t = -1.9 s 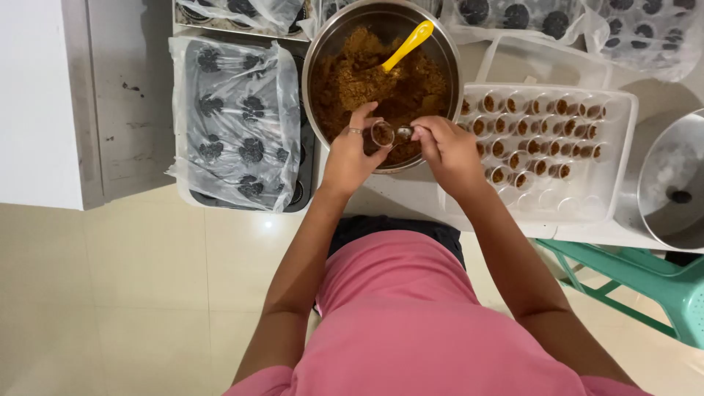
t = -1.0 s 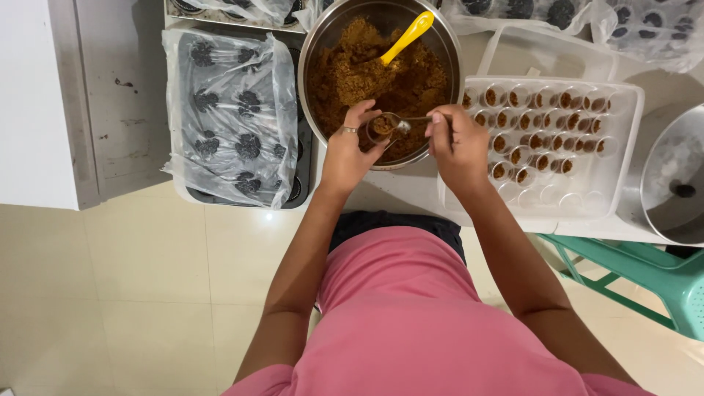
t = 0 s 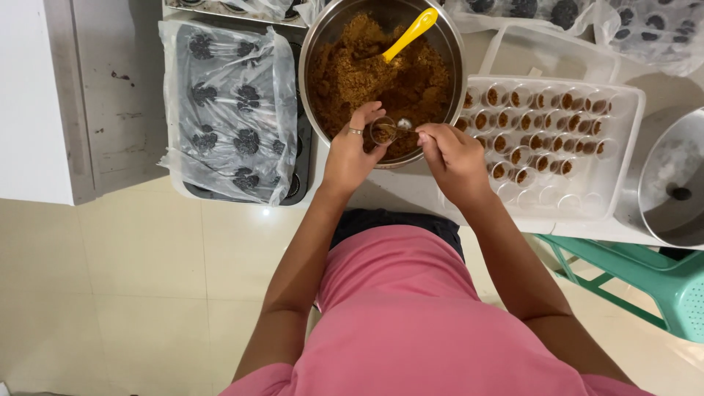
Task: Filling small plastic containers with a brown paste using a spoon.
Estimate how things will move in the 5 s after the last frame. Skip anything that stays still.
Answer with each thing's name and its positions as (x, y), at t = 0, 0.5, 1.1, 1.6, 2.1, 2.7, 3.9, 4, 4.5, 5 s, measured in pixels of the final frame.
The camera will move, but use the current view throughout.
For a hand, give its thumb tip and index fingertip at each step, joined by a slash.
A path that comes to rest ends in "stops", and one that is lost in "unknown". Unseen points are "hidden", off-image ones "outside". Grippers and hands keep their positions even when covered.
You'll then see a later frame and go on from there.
small gold metal spoon: (405, 131) (437, 112) (478, 127) (688, 225) outside outside (456, 108) (434, 98) (458, 106) (430, 140)
small clear plastic cup: (382, 131) (371, 130) (412, 134) (545, 157) (574, 164) hidden (589, 174) stops
small clear plastic cup: hidden hidden hidden hidden hidden hidden (357, 179) (348, 171) (375, 142) (405, 138)
left hand: (389, 144)/(374, 103) (382, 142)/(361, 105) (430, 158)/(440, 117) (571, 180)/(602, 159) (599, 173)/(615, 166) (595, 195)/(597, 193) (375, 195)/(361, 161) (367, 186)/(347, 147) (387, 156)/(377, 127) (410, 153)/(404, 128)
right hand: (423, 136)/(422, 130) (470, 109)/(460, 118) (509, 146)/(495, 143) (699, 263)/(690, 254) outside outside (456, 99)/(458, 98) (442, 97)/(443, 99) (486, 95)/(477, 101) (449, 149)/(444, 142)

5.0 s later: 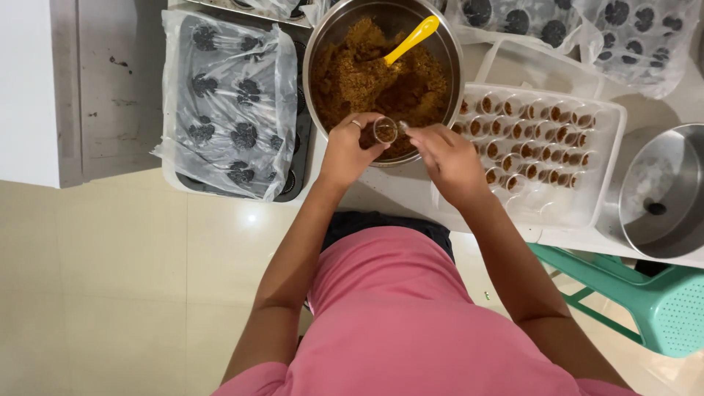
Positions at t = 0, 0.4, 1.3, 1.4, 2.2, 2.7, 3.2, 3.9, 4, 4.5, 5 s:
small gold metal spoon: (403, 130) (411, 127) (471, 113) (486, 117) (674, 239) outside outside outside outside (479, 125) (423, 99)
small clear plastic cup: (382, 131) (368, 128) (371, 124) (382, 116) (554, 144) (593, 210) (574, 209) stops
small clear plastic cup: hidden hidden hidden hidden hidden hidden hidden (600, 219) (581, 206) (374, 134) (377, 133)
left hand: (386, 145)/(379, 119) (373, 143)/(369, 114) (378, 138)/(364, 112) (390, 132)/(376, 100) (570, 168)/(603, 141) (594, 221)/(621, 212) (604, 222)/(622, 210) (602, 221)/(598, 216) (585, 209)/(585, 203) (371, 140)/(376, 121) (384, 148)/(373, 119)
right hand: (421, 139)/(416, 132) (440, 140)/(437, 134) (512, 125)/(502, 123) (525, 132)/(516, 131) (700, 274)/(683, 269) outside outside outside outside (508, 129)/(500, 127) (431, 91)/(430, 100)

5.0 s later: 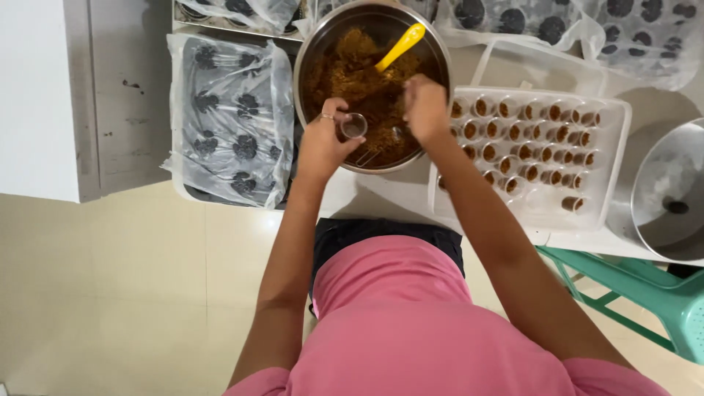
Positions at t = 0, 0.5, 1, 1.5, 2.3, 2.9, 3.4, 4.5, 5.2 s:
small gold metal spoon: (400, 90) (412, 110) (415, 98) (418, 98) (423, 116) (541, 159) (678, 223) outside (683, 221)
small clear plastic cup: (352, 126) (371, 123) (357, 120) (356, 121) (379, 126) (407, 127) (546, 147) (574, 202) (574, 202)
left hand: (361, 141)/(346, 112) (381, 136)/(369, 91) (366, 134)/(352, 96) (361, 132)/(348, 96) (389, 143)/(372, 103) (414, 144)/(411, 106) (546, 165)/(571, 127) (556, 213)/(567, 190) (554, 213)/(563, 187)
right hand: (408, 82)/(408, 91) (442, 113)/(434, 108) (429, 98)/(428, 94) (444, 86)/(438, 93) (456, 122)/(447, 122) (576, 177)/(565, 174) outside/(695, 250) outside outside

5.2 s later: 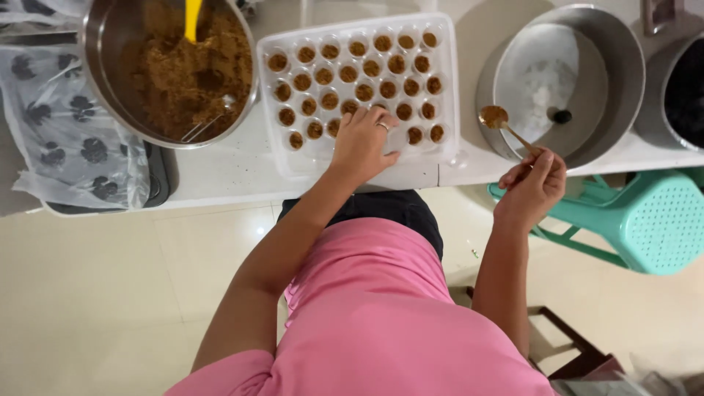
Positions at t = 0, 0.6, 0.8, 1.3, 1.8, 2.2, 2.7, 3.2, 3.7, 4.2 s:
small gold metal spoon: (513, 132) (235, 67) (234, 67) (245, 67) (194, 99) (238, 68) (242, 70) (205, 97) (246, 83) (441, 104)
small clear plastic cup: (391, 141) (169, 180) (144, 190) (159, 128) (185, 109) (162, 116) (173, 116) (187, 114) (183, 116) (289, 119)
left hand: (394, 156)/(393, 127) (191, 179)/(159, 164) (163, 191)/(131, 176) (176, 137)/(148, 108) (201, 121)/(167, 79) (181, 127)/(143, 91) (190, 129)/(153, 90) (203, 126)/(163, 85) (203, 127)/(169, 93) (300, 134)/(289, 99)
right hand: (552, 154)/(538, 153) (246, 56)/(246, 51) (238, 57)/(242, 59) (265, 43)/(266, 55) (214, 98)/(214, 93) (242, 63)/(246, 60) (261, 50)/(262, 61) (226, 85)/(226, 89) (280, 75)/(274, 80) (482, 125)/(471, 131)

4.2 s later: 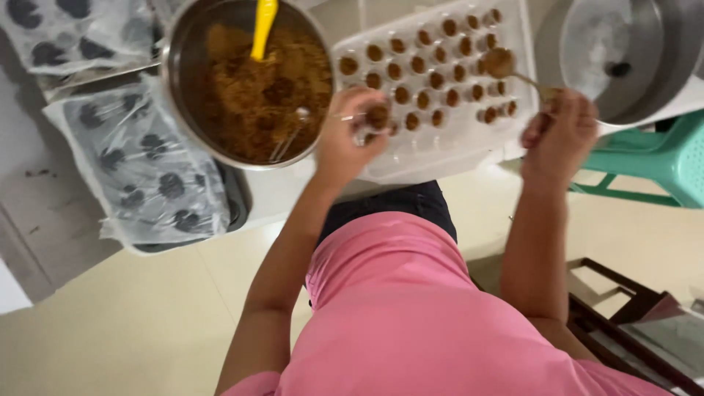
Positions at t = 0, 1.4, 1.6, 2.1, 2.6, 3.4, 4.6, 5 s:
small gold metal spoon: (523, 77) (618, 64) (611, 63) (391, 75) (300, 70) (323, 97) (316, 77) (328, 74)
small clear plastic cup: (375, 117) (482, 118) stops
small clear plastic cup: hidden hidden (455, 132) (371, 166) (262, 161) (303, 122) (277, 133) (279, 126)
left hand: (384, 130)/(376, 97) (455, 128)/(450, 126) (457, 131)/(458, 127) (362, 168)/(364, 162) (272, 167)/(240, 148) (315, 134)/(296, 112) (291, 139)/(280, 119) (293, 139)/(278, 117)
right hand: (572, 91)/(561, 98) (670, 73)/(654, 76) (660, 72)/(644, 78) (422, 63)/(418, 69) (315, 66)/(318, 65) (343, 79)/(342, 92) (321, 70)/(325, 76) (343, 54)/(339, 61)

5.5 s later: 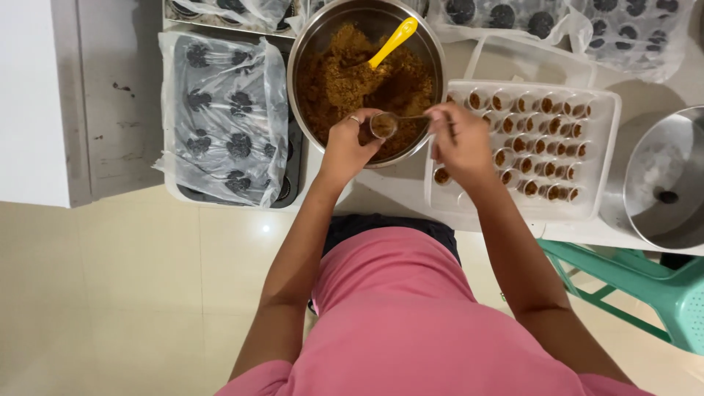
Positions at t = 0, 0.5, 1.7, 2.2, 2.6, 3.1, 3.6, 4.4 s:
small gold metal spoon: (409, 118) (471, 123) (678, 228) (674, 226) (666, 220) (624, 176) (560, 151) (461, 113)
small clear plastic cup: (381, 126) (393, 130) (518, 194) (512, 197) (512, 197) (512, 197) hidden hidden
small clear plastic cup: hidden hidden hidden hidden (493, 196) (461, 162) (338, 175) (403, 140)
left hand: (382, 139)/(379, 114) (402, 149)/(403, 120) (514, 196)/(535, 194) (502, 205)/(531, 190) (490, 210)/(506, 184) (472, 176)/(478, 147) (351, 185)/(339, 157) (413, 150)/(398, 108)
right hand: (434, 116)/(427, 116) (514, 125)/(504, 125) outside outside outside/(700, 240) (676, 192)/(661, 193) (451, 76)/(453, 72) (500, 104)/(490, 108)

